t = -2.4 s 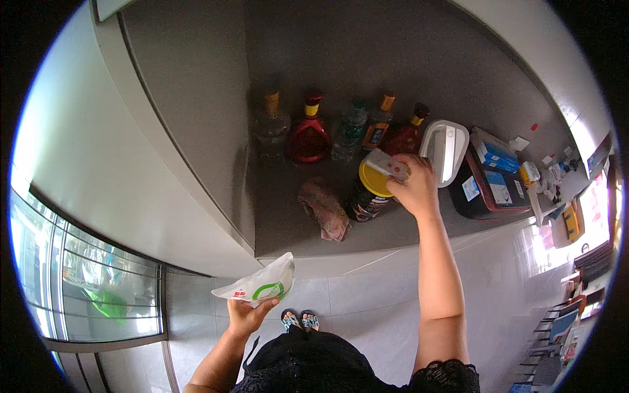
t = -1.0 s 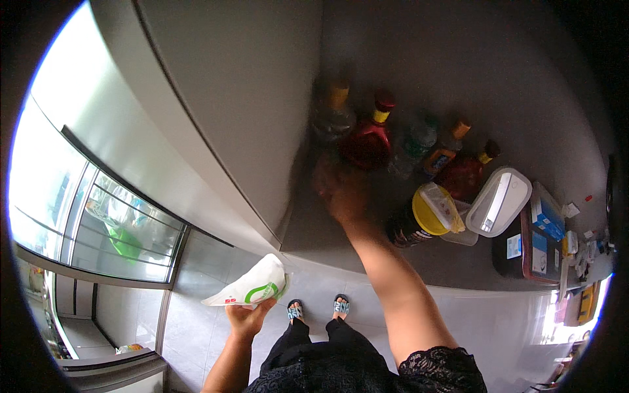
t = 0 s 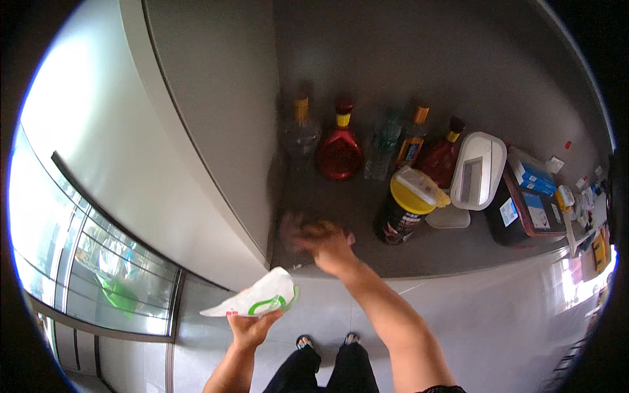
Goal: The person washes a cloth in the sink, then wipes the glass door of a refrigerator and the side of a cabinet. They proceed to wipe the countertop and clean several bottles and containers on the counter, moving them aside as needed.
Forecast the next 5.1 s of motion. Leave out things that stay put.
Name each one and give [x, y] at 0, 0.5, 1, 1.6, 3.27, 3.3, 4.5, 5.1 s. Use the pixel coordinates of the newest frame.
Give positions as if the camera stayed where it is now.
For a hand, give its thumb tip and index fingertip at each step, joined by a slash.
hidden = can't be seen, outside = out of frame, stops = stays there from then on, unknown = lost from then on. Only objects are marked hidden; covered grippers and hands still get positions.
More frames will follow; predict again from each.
white pouch with green logo: [258, 297] [263, 293] [287, 218] [286, 202] [288, 210] stops
pink cleaning cloth: [305, 233] [316, 239] [338, 239] [349, 247] [346, 234] [346, 234] [368, 189] [372, 251]
red bottle with gold neck: [340, 150] [340, 150] [340, 150] [340, 150] [342, 161] [343, 166] [346, 244] [337, 240]
left hand: [280, 310]/[266, 290] [283, 304]/[255, 282] [299, 239]/[283, 228] [297, 226]/[271, 218] [352, 144]/[329, 140] [353, 148]/[329, 143] [355, 233]/[334, 211] [342, 260]/[328, 212]
right hand: [306, 247]/[295, 242] [332, 251]/[314, 244] [348, 259]/[336, 242] [361, 261]/[353, 249] [354, 239]/[353, 225] [355, 238]/[352, 225] [368, 166]/[375, 161] [380, 254]/[386, 241]

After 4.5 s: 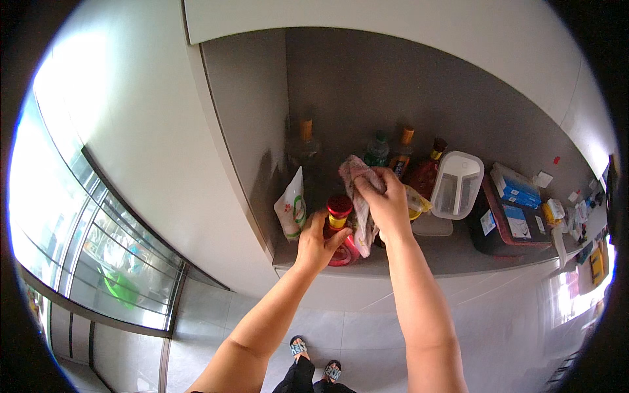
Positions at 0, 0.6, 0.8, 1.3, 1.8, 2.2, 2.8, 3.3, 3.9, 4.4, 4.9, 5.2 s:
pink cleaning cloth: [359, 196] [363, 250] [367, 243] [352, 252] [363, 257] [329, 252] [377, 265] [375, 254] [345, 265] [368, 276] [357, 323] [342, 324]
red bottle with gold neck: [340, 242] [333, 239] [328, 241] [327, 270] [333, 248] [343, 236] [341, 283] [341, 276] [322, 260] [322, 284] [322, 269] [331, 261]
left hand: [348, 232]/[331, 213] [336, 255]/[327, 215] [326, 259]/[315, 224] [321, 288]/[316, 256] [336, 271]/[314, 247] [329, 261]/[313, 244] [333, 305]/[333, 268] [335, 294]/[324, 262] [324, 280]/[315, 254] [312, 309]/[322, 265] [323, 292]/[314, 261] [336, 283]/[313, 256]
right hand: [358, 179]/[365, 175] [368, 252]/[374, 242] [364, 253]/[373, 240] [349, 260]/[345, 246] [359, 279]/[362, 264] [334, 279]/[331, 263] [376, 257]/[361, 243] [381, 274]/[376, 255] [341, 299]/[339, 282] [384, 285]/[364, 273] [376, 295]/[353, 286] [366, 304]/[348, 297]

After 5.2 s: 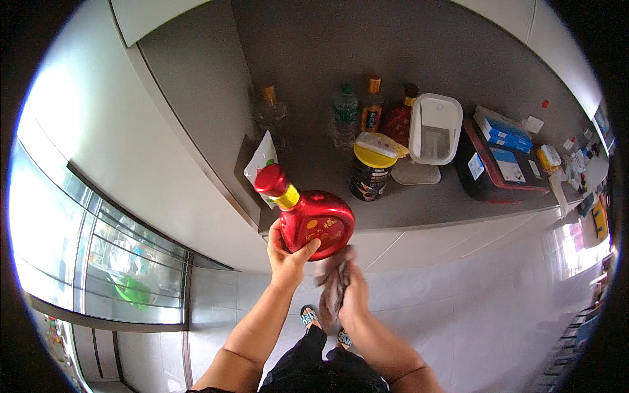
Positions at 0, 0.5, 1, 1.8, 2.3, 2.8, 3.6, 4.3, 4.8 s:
pink cleaning cloth: [333, 283] [344, 206] [337, 185] [337, 194] [344, 204] [333, 181] [338, 197] [355, 190] [361, 193]
red bottle with gold neck: [312, 218] [311, 186] [315, 178] [316, 174] [319, 183] [312, 185] [311, 186] [324, 180] [330, 164]
left hand: [317, 239]/[291, 216] [319, 204]/[292, 190] [337, 223]/[311, 196] [315, 194]/[301, 163] [314, 207]/[296, 173] [319, 213]/[296, 182] [327, 213]/[295, 192] [341, 215]/[308, 197] [348, 195]/[312, 169]
right hand: [354, 260]/[337, 255] [339, 216]/[343, 204] [331, 199]/[333, 185] [329, 215]/[326, 195] [337, 220]/[339, 203] [324, 199]/[332, 179] [342, 187]/[343, 175] [357, 189]/[361, 171] [365, 188]/[372, 173]

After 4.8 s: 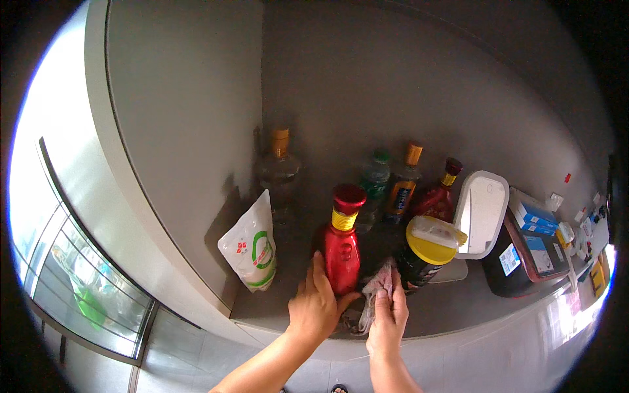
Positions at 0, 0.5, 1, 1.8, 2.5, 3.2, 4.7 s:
white pouch with green logo: [251, 247] [251, 247] [255, 246] [366, 263] stops
pink cleaning cloth: [374, 294] [360, 289] [352, 287] [386, 306] [330, 321] [295, 202] [300, 223]
red bottle with gold neck: [341, 253] [350, 220] stops
clear bottle with gold cap: [279, 174] [279, 174] [279, 174] [279, 174] [282, 181] [210, 326] [208, 319]
left hand: [357, 295]/[315, 255] [348, 267]/[336, 235] [265, 276]/[246, 263] [339, 297]/[322, 264] [301, 208]/[266, 195] [250, 346]/[220, 323] [247, 346]/[207, 316]
right hand: [382, 289]/[392, 269] [364, 289]/[377, 267] [358, 289]/[370, 266] [380, 321]/[395, 298] [318, 347]/[323, 328] [289, 219]/[289, 197] [293, 237]/[287, 219]

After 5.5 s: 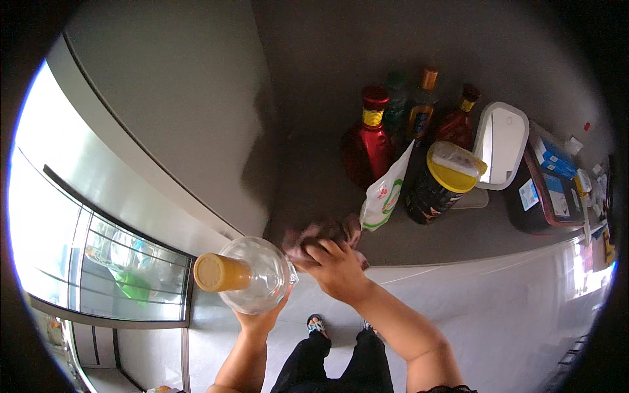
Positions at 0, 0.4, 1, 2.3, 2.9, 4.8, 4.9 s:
pink cleaning cloth: [319, 241] [351, 241] [341, 217] [294, 180] [306, 196] [312, 227] [311, 210]
clear bottle with gold cap: [251, 275] [271, 248] [291, 184] [290, 196] [286, 194] [295, 197] [290, 198]
left hand: [287, 292]/[240, 265] [306, 268]/[274, 242] [321, 208]/[287, 186] [329, 220]/[293, 199] [330, 229]/[304, 186] [317, 232]/[302, 204] [320, 235]/[305, 200]
right hand: [314, 269]/[295, 259] [351, 264]/[337, 250] [338, 241]/[343, 220] [292, 185]/[306, 146] [306, 204]/[313, 158] [314, 245]/[318, 210] [328, 181]/[309, 150]

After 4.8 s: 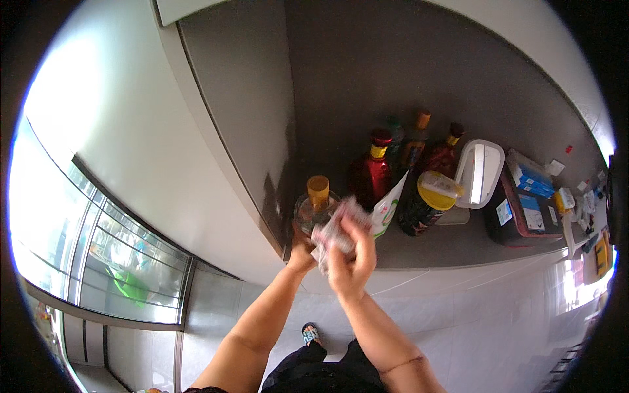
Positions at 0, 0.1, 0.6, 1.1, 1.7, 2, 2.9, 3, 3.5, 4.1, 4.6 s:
pink cleaning cloth: [339, 230] [336, 219] [333, 242] [331, 212] [343, 226] [342, 232] [334, 251] [350, 255] [372, 248] [380, 253] [392, 251]
clear bottle with gold cap: [316, 209] [313, 210] [317, 211] [308, 212] [320, 214] [319, 212] [322, 213] [319, 208] [319, 157] [323, 144] [321, 145]
left hand: [330, 240]/[318, 216] [332, 242]/[320, 212] [334, 241]/[324, 211] [326, 243]/[321, 216] [327, 247]/[309, 212] [330, 237]/[316, 215] [307, 228]/[322, 223] [333, 229]/[305, 213] [335, 178]/[304, 162] [336, 175]/[309, 156] [380, 199]/[345, 164]
right hand: [339, 243]/[345, 218] [350, 198]/[335, 174] [338, 242]/[349, 215] [335, 201]/[322, 180] [344, 238]/[354, 205] [334, 252]/[335, 229] [324, 272]/[313, 258] [345, 270]/[335, 259] [362, 257]/[359, 253] [375, 261]/[373, 255] [389, 262]/[387, 253]

